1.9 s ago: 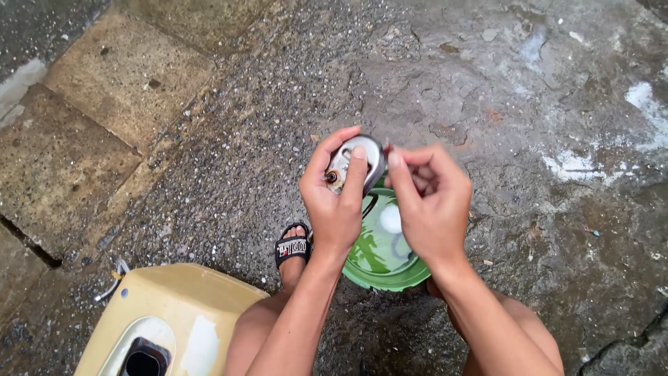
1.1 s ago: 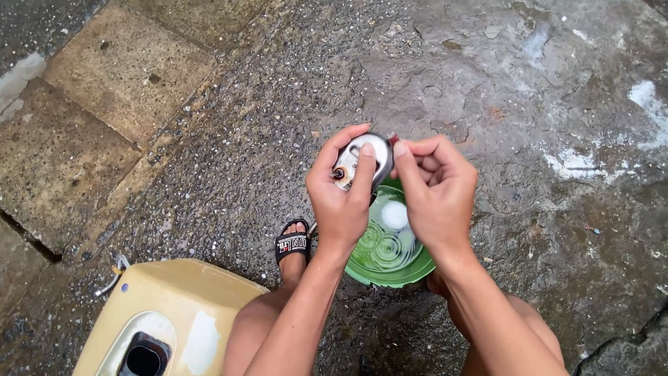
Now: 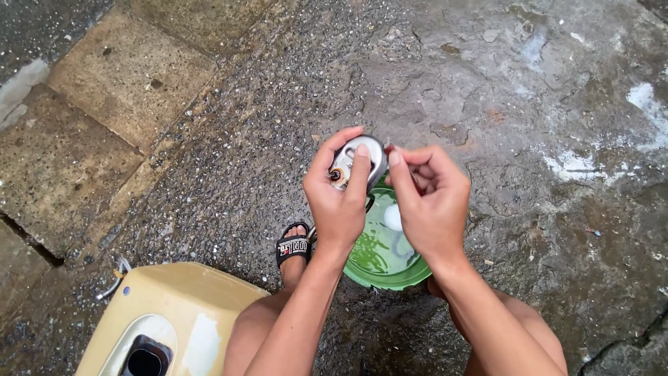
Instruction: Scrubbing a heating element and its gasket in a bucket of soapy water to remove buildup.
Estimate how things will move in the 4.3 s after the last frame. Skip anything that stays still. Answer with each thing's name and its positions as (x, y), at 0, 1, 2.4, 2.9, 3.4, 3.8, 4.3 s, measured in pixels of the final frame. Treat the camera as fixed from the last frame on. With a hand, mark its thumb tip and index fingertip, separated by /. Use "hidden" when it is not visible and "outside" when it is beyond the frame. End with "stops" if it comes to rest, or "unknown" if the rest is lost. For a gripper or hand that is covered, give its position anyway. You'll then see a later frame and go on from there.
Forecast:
metal heating element: (358, 165) (369, 176) (359, 161) (359, 162) (359, 166) stops
small red scraping tool: (389, 149) (385, 160) (400, 190) (400, 186) (401, 179) (397, 185) (397, 174)
left hand: (366, 150)/(363, 132) (360, 138)/(365, 147) (346, 125)/(345, 134) (344, 126)/(342, 135) (343, 128)/(343, 139) (341, 130)/(342, 139) (339, 134)/(343, 142)
right hand: (392, 156)/(390, 151) (395, 158)/(386, 149) (379, 171)/(372, 172) (376, 164)/(371, 169) (375, 155)/(371, 161) (373, 166)/(368, 173) (375, 151)/(369, 155)

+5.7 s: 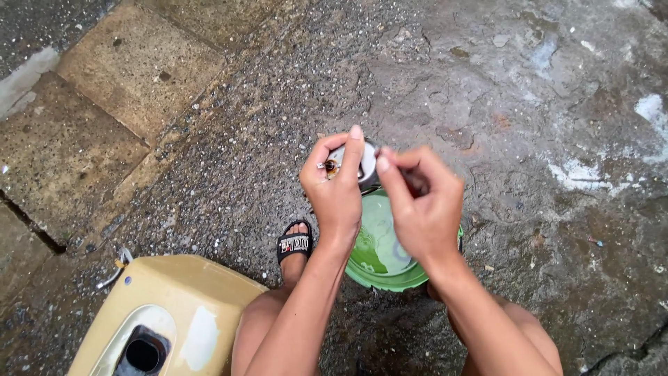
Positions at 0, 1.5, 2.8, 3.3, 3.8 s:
small red scraping tool: (409, 180) (411, 179) (402, 153) (411, 186) (410, 194)
left hand: (357, 132)/(356, 139) (358, 139)/(369, 147) (364, 140)/(375, 147) (349, 137)/(364, 148) (344, 136)/(357, 143)
right hand: (385, 160)/(381, 161) (389, 158)/(385, 158) (409, 158)/(407, 154) (388, 166)/(385, 169) (387, 170)/(383, 175)

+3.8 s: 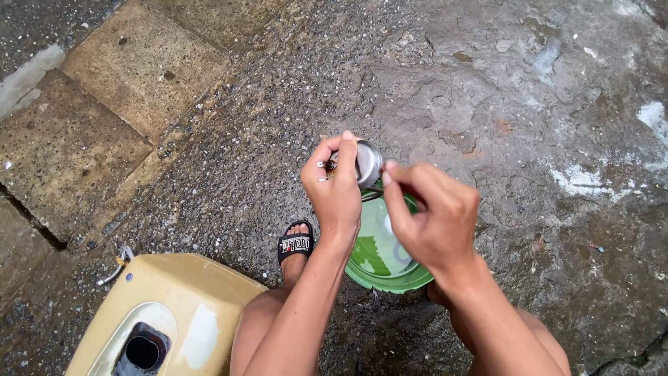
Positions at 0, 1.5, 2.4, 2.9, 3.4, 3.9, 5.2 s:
small red scraping tool: (413, 196) (413, 194) (406, 190) (405, 197) (404, 203) (406, 209) (412, 196)
left hand: (348, 138)/(361, 145) (362, 135)/(356, 140) (353, 132)/(352, 137) (355, 133)/(353, 136) (354, 132)/(353, 138) (347, 128)/(346, 135) (370, 132)/(369, 140)
right hand: (391, 171)/(386, 177) (383, 190)/(383, 170) (387, 170)/(380, 168) (385, 177)/(378, 178) (386, 186)/(379, 188) (388, 190)/(381, 192) (390, 179)/(387, 177)

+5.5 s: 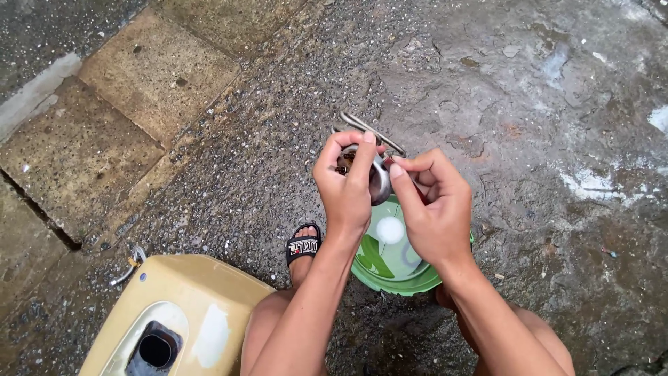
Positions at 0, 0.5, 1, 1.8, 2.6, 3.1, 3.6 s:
metal heating element: (379, 165) (380, 161) (378, 156) (384, 157) (393, 134) (391, 141) (393, 146)
small red scraping tool: (416, 185) (416, 187) (416, 187) (420, 181) (394, 181) (402, 204) (405, 199)
left hand: (374, 134)/(373, 144) (376, 133)/(375, 141) (375, 129)/(373, 140) (380, 143)/(360, 134) (357, 130)/(360, 146) (357, 127)/(366, 146) (362, 142)/(371, 159)
right hand: (398, 169)/(395, 167) (396, 169)/(393, 168) (389, 173)/(388, 175) (396, 189)/(404, 159) (399, 172)/(382, 158) (377, 186)/(374, 184) (384, 186)/(386, 182)

